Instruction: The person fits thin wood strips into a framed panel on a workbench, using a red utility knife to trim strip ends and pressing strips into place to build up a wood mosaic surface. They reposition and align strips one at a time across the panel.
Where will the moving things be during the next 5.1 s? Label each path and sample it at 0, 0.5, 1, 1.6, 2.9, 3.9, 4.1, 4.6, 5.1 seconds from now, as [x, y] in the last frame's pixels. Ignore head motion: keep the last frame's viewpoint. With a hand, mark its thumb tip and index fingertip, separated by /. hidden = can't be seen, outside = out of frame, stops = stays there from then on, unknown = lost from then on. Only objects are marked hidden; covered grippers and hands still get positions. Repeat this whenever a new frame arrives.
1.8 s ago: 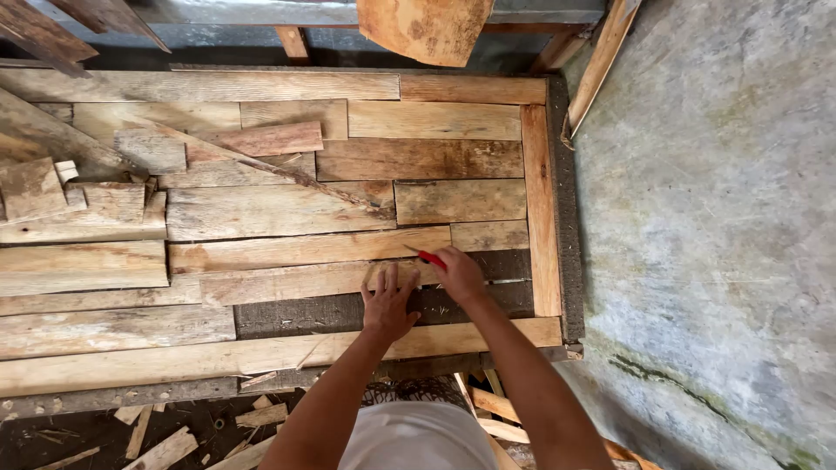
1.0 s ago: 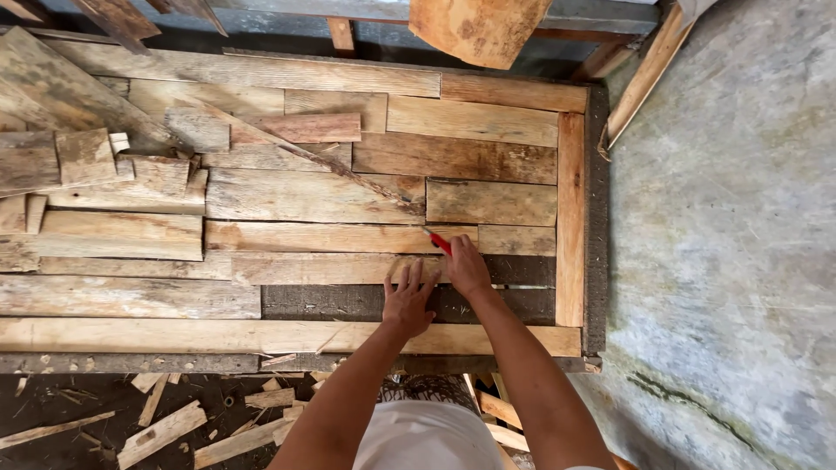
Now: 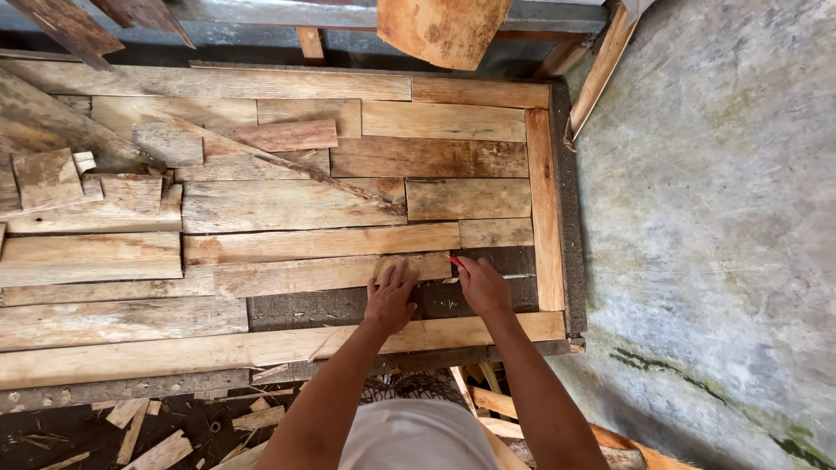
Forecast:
red utility knife: [456, 262] [461, 257] [463, 254] [485, 289] [444, 263] [484, 269] [494, 274] [510, 277] [517, 279]
pale tan wood strip: [333, 273] [334, 272] [335, 272] [334, 273] [326, 271] [363, 298] [373, 300] [381, 294] [393, 284]
left hand: [413, 307]/[416, 271] [415, 306]/[417, 268] [414, 305]/[417, 269] [414, 306]/[416, 269] [336, 300]/[306, 275] [357, 318]/[333, 278] [357, 323]/[352, 287] [369, 317]/[361, 280] [379, 302]/[375, 269]
right hand: [460, 267]/[461, 257] [468, 260]/[467, 250] [471, 258]/[468, 252] [491, 293]/[486, 286] [439, 268]/[443, 257] [472, 276]/[471, 273] [483, 277]/[480, 275] [497, 274]/[496, 272] [502, 277]/[504, 274]

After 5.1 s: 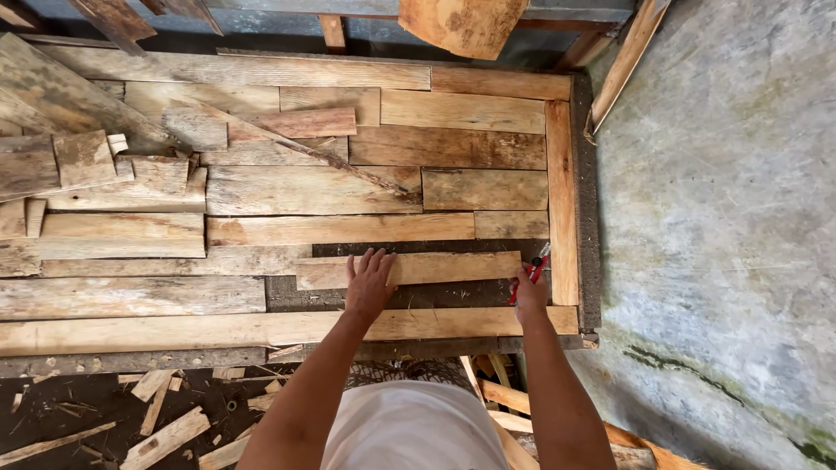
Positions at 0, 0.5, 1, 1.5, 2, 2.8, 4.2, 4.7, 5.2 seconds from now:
red utility knife: [534, 270] [526, 254] [432, 233] [430, 257] [434, 260] [435, 266] [429, 256] stops
pale tan wood strip: [409, 269] [442, 244] [404, 208] [402, 249] [407, 254] [404, 268] [425, 253] stops
left hand: [394, 285]/[392, 252] [424, 273]/[416, 254] [402, 243]/[404, 240] [329, 259]/[301, 239] [326, 257]/[303, 235] [315, 253]/[290, 246] [326, 284]/[315, 267] [333, 286]/[324, 261] [334, 286]/[316, 259]
right hand: [519, 267]/[521, 264] [523, 244]/[519, 247] [416, 246]/[423, 244] [424, 272]/[429, 270] [428, 275]/[433, 273] [446, 276]/[442, 266] [438, 270]/[435, 236] stops

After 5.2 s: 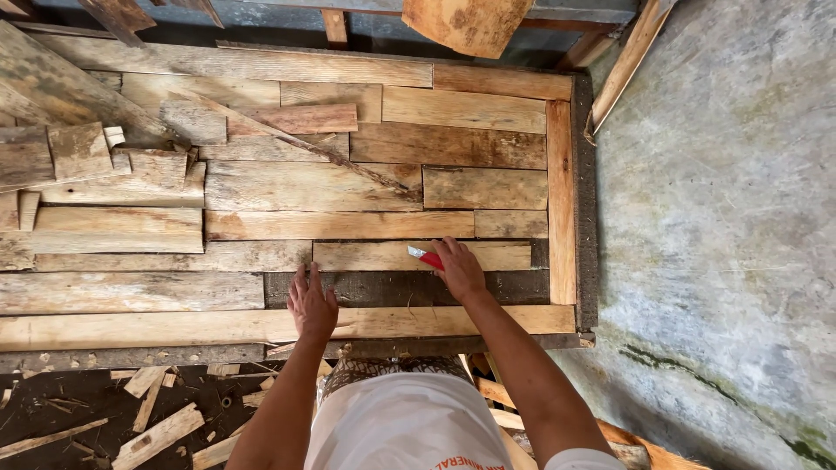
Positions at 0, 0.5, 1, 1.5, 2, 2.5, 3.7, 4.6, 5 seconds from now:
red utility knife: [427, 257] [429, 263] [416, 275] [420, 255] [411, 266] [394, 259] [390, 178] [365, 116] [376, 110]
pinkish wood strip: [294, 120] [294, 120] [294, 120] [294, 120] [294, 120] [294, 120] [294, 120] [290, 120] [256, 96]
left hand: [330, 289]/[312, 262] [329, 288]/[312, 262] [330, 287]/[314, 262] [325, 286]/[308, 259] [326, 284]/[307, 260] [329, 284]/[309, 260] [295, 225]/[286, 211] [314, 175]/[294, 138] [316, 174]/[291, 140]
right hand: [437, 273]/[435, 241] [437, 276]/[438, 254] [428, 288]/[425, 267] [425, 263]/[428, 252] [418, 276]/[417, 261] [400, 269]/[397, 239] [379, 182]/[379, 177] [347, 114]/[355, 122] [361, 97]/[365, 100]

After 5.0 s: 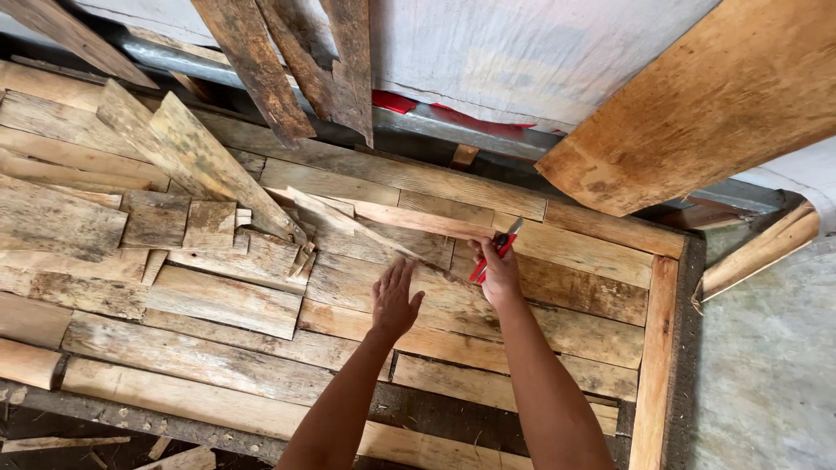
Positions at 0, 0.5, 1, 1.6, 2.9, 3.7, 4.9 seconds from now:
red utility knife: [496, 253] [562, 290] [548, 364] [501, 400] [488, 353] [497, 403] [545, 405]
pale tan wood strip: [499, 392] [499, 392] [499, 392] [505, 396] [498, 308] [487, 300] [487, 300]
pinkish wood strip: [392, 217] [441, 219] [406, 315] [362, 376] [395, 391] [462, 398] [512, 414]
left hand: [422, 295]/[409, 260] [421, 284]/[411, 266] [403, 317]/[410, 324] [361, 376]/[364, 387] [405, 401]/[407, 394] [324, 380]/[353, 373] [410, 385]/[403, 383]
right hand: [486, 239]/[488, 242] [560, 268]/[559, 272] [542, 346]/[538, 345] [497, 418]/[507, 385] [475, 362]/[481, 358] [494, 434]/[500, 392] [545, 416]/[552, 407]

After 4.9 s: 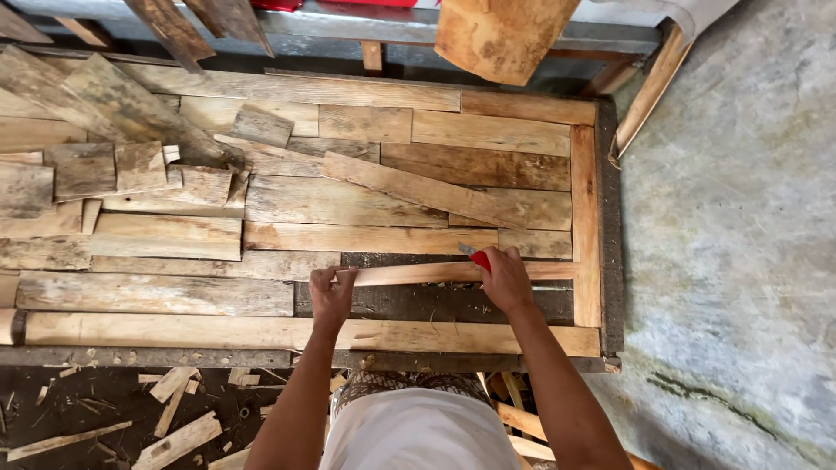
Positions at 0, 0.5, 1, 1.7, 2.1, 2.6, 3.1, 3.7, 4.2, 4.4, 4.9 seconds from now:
red utility knife: [477, 257] [468, 256] [450, 241] [423, 167] [415, 215] [376, 233] [246, 201] [247, 193] [217, 197] [209, 195] [216, 218]
pinkish wood strip: [451, 273] [453, 275] [450, 238] [428, 162] [436, 161] stops
long wide speckled wood strip: [200, 187] [200, 187] [200, 187] [200, 187] [200, 187] [200, 187] [200, 187] [200, 187] [200, 187] [165, 205] [107, 188]
broad mottled wood piece: [23, 191] [23, 191] [23, 191] [23, 191] [23, 191] [23, 191] [23, 191] [23, 191] [23, 191] [23, 191] outside
left hand: [354, 269]/[349, 271] [341, 261]/[344, 278] [325, 243]/[320, 243] [356, 244]/[349, 238] [354, 248]/[348, 256] [302, 255]/[305, 267] [174, 247]/[183, 248] [128, 222]/[136, 220] [77, 197]/[95, 198] [54, 188]/[78, 197] [86, 191]/[89, 199]
right hand: [479, 266]/[483, 257] [461, 265]/[475, 256] [449, 258]/[451, 222] [419, 178]/[427, 143] [411, 221]/[417, 206] [366, 239]/[375, 232] [222, 199]/[239, 194] [233, 190]/[244, 199] [203, 179]/[210, 185] [195, 177]/[202, 183] [204, 198]/[208, 190]

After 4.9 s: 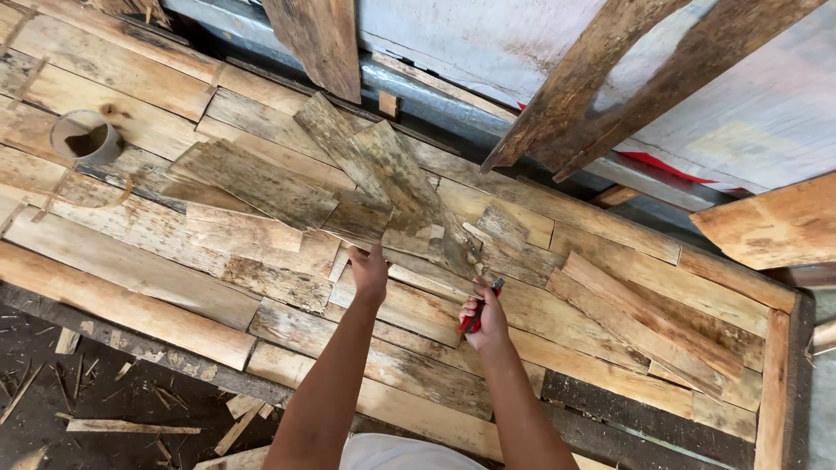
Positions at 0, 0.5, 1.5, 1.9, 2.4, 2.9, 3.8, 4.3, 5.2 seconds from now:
red utility knife: [479, 308] [484, 313] [534, 374] [553, 407] [615, 446] outside [707, 466] [698, 468] [674, 461]
long wide speckled wood strip: [359, 232] [353, 214] [396, 242] [411, 278] [464, 317] [501, 381] [540, 378] [535, 389] [572, 405]
broad mottled wood piece: [257, 184] [274, 142] [308, 144] [308, 144] [308, 144] [308, 144] [308, 144] [308, 144] hidden
dark brown square wood offcut: [358, 214] [378, 204] [413, 186] stops
tan square wood offcut: [409, 235] [406, 223] [400, 202] stops
long mold-stained wood strip: [336, 141] [338, 148] [329, 119] stops
left hand: [378, 243]/[368, 247] [379, 231]/[371, 235] [426, 284]/[425, 294] [444, 318]/[444, 327] [472, 344]/[476, 346] [529, 388]/[541, 393] [524, 397]/[529, 390] [526, 390]/[508, 398] [549, 406]/[546, 406]
right hand: [478, 287]/[478, 279] [493, 289]/[478, 292] [533, 353]/[532, 353] [554, 388]/[551, 388] [615, 425]/[612, 426] [683, 460]/[670, 453] [688, 453]/[691, 446] [684, 454]/[686, 445] [673, 465]/[677, 448]

